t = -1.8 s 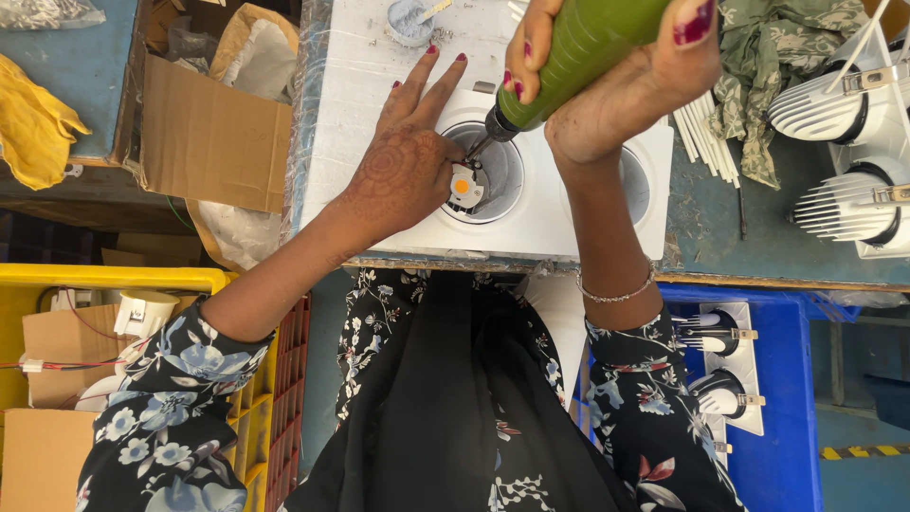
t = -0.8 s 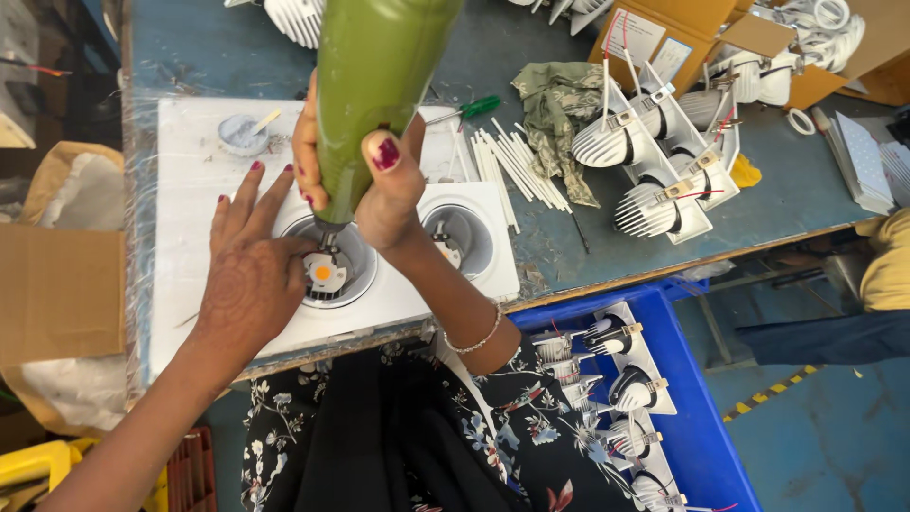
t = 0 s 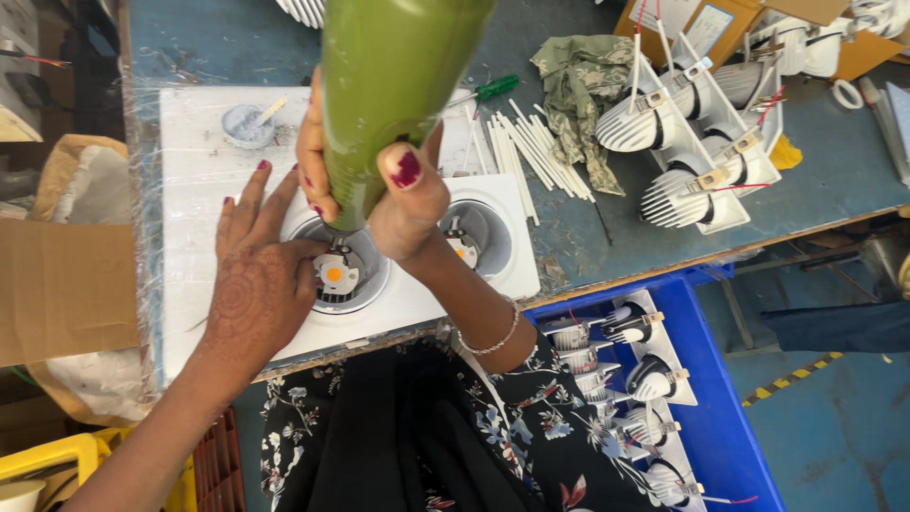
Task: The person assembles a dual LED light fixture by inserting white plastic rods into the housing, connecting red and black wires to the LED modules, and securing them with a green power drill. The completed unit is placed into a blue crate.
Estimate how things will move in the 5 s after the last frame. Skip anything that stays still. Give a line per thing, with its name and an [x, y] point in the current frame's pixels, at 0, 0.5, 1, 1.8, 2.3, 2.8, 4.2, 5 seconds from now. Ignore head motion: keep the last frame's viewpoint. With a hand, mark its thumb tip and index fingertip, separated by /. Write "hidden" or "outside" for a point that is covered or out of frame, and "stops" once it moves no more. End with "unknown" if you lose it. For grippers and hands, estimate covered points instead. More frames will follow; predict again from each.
green power drill: [391, 78] [399, 93] [424, 100] [438, 98] [432, 66] [417, 58] [418, 91] [382, 165]
white dual LED light fixture: [408, 256] [408, 256] [409, 256] [405, 253] [408, 254] [405, 269] [339, 277] [376, 260]
left hand: [304, 264]/[331, 252] [306, 266]/[332, 254] [307, 266]/[333, 253] [311, 265]/[332, 255] [309, 265]/[328, 260] [307, 270]/[318, 275] [148, 208]/outside [276, 251]/[245, 180]
right hand: [399, 146]/[319, 117] [410, 159]/[329, 117] [435, 176]/[347, 126] [436, 178]/[350, 116] [424, 157]/[345, 123] [412, 160]/[333, 112] [431, 160]/[334, 119] [504, 207]/[344, 135]

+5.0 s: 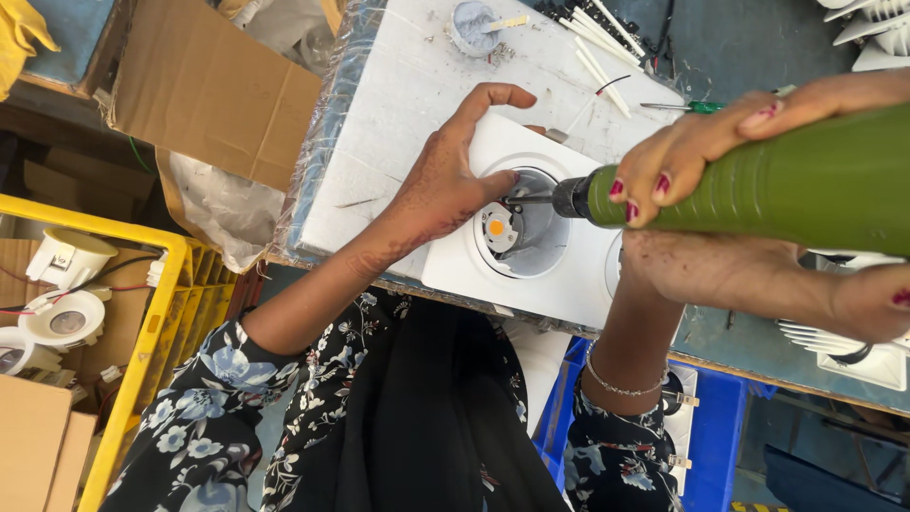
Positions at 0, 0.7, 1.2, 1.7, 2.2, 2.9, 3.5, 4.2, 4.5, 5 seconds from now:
green power drill: [782, 185] [798, 187] [791, 133] [775, 165] [866, 77] outside outside outside outside [890, 195]
white dual LED light fixture: [586, 239] [583, 240] [588, 235] [587, 238] [592, 249] [593, 249] [591, 229] [599, 231] [602, 228] [600, 215]
left hand: [508, 185]/[526, 103] [508, 185]/[515, 129] [517, 180]/[521, 125] [522, 182]/[524, 131] [528, 190]/[527, 143] [524, 184]/[531, 130] [519, 167]/[527, 107] [526, 168]/[537, 108] [532, 164]/[536, 108] [532, 157]/[539, 101]
right hand: outside/[748, 129] outside/[754, 159] [890, 252]/[749, 95] [772, 148]/[804, 82] [695, 117]/[744, 75] outside outside outside outside outside

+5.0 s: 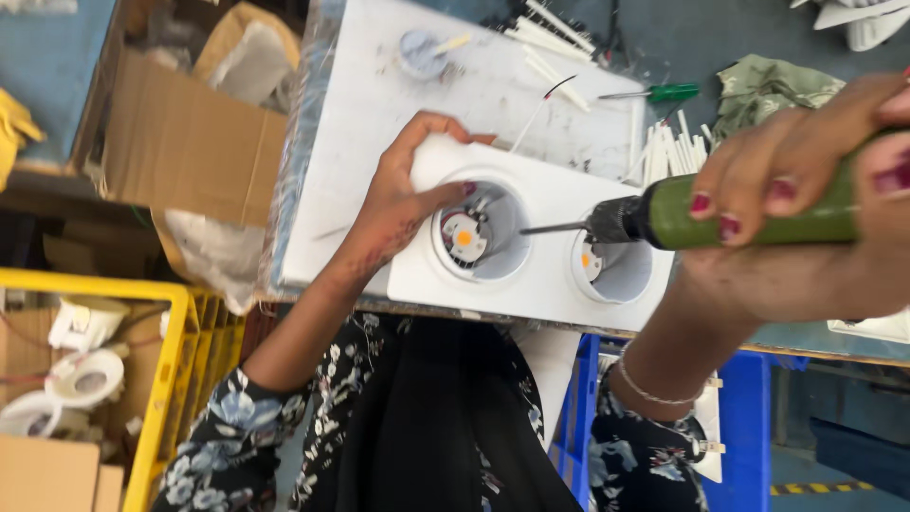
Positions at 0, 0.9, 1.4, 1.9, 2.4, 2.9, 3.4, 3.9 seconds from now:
green power drill: [789, 206] [714, 163] [791, 75] [799, 51] outside outside hidden hidden
white dual LED light fixture: [547, 242] [539, 245] [545, 246] [550, 248] [531, 264] [529, 258] [519, 295] [544, 288]
left hand: [467, 196]/[463, 143] [469, 196]/[463, 147] [467, 195]/[457, 145] [468, 193]/[464, 135] [444, 217]/[434, 153] [421, 268]/[407, 199] [432, 331]/[418, 254] [387, 262]/[441, 226]
right hand: [895, 176]/[875, 108] [672, 154]/[684, 99] [793, 55]/[773, 31] outside/[788, 17] outside [711, 76]/[799, 9] [571, 246]/[598, 227] [548, 232]/[584, 232]

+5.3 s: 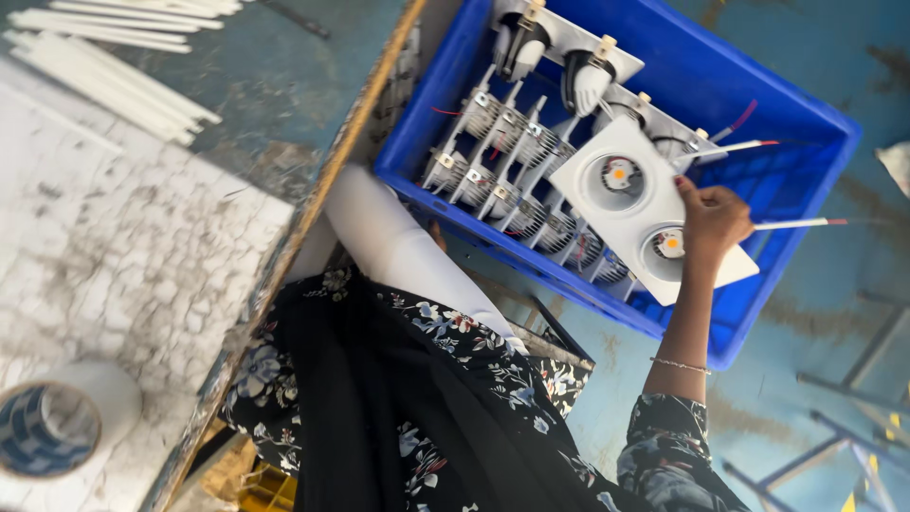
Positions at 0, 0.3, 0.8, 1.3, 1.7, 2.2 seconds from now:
white dual LED light fixture: [647, 213] [564, 200] [511, 168] [510, 174] [477, 140] [455, 149]
left hand: [50, 488]/[67, 456] outside outside outside outside outside
right hand: [676, 177]/[692, 198] [577, 159]/[601, 172] [518, 119]/[547, 140] [520, 152]/[539, 174] [500, 127]/[503, 149] [469, 140]/[472, 166]

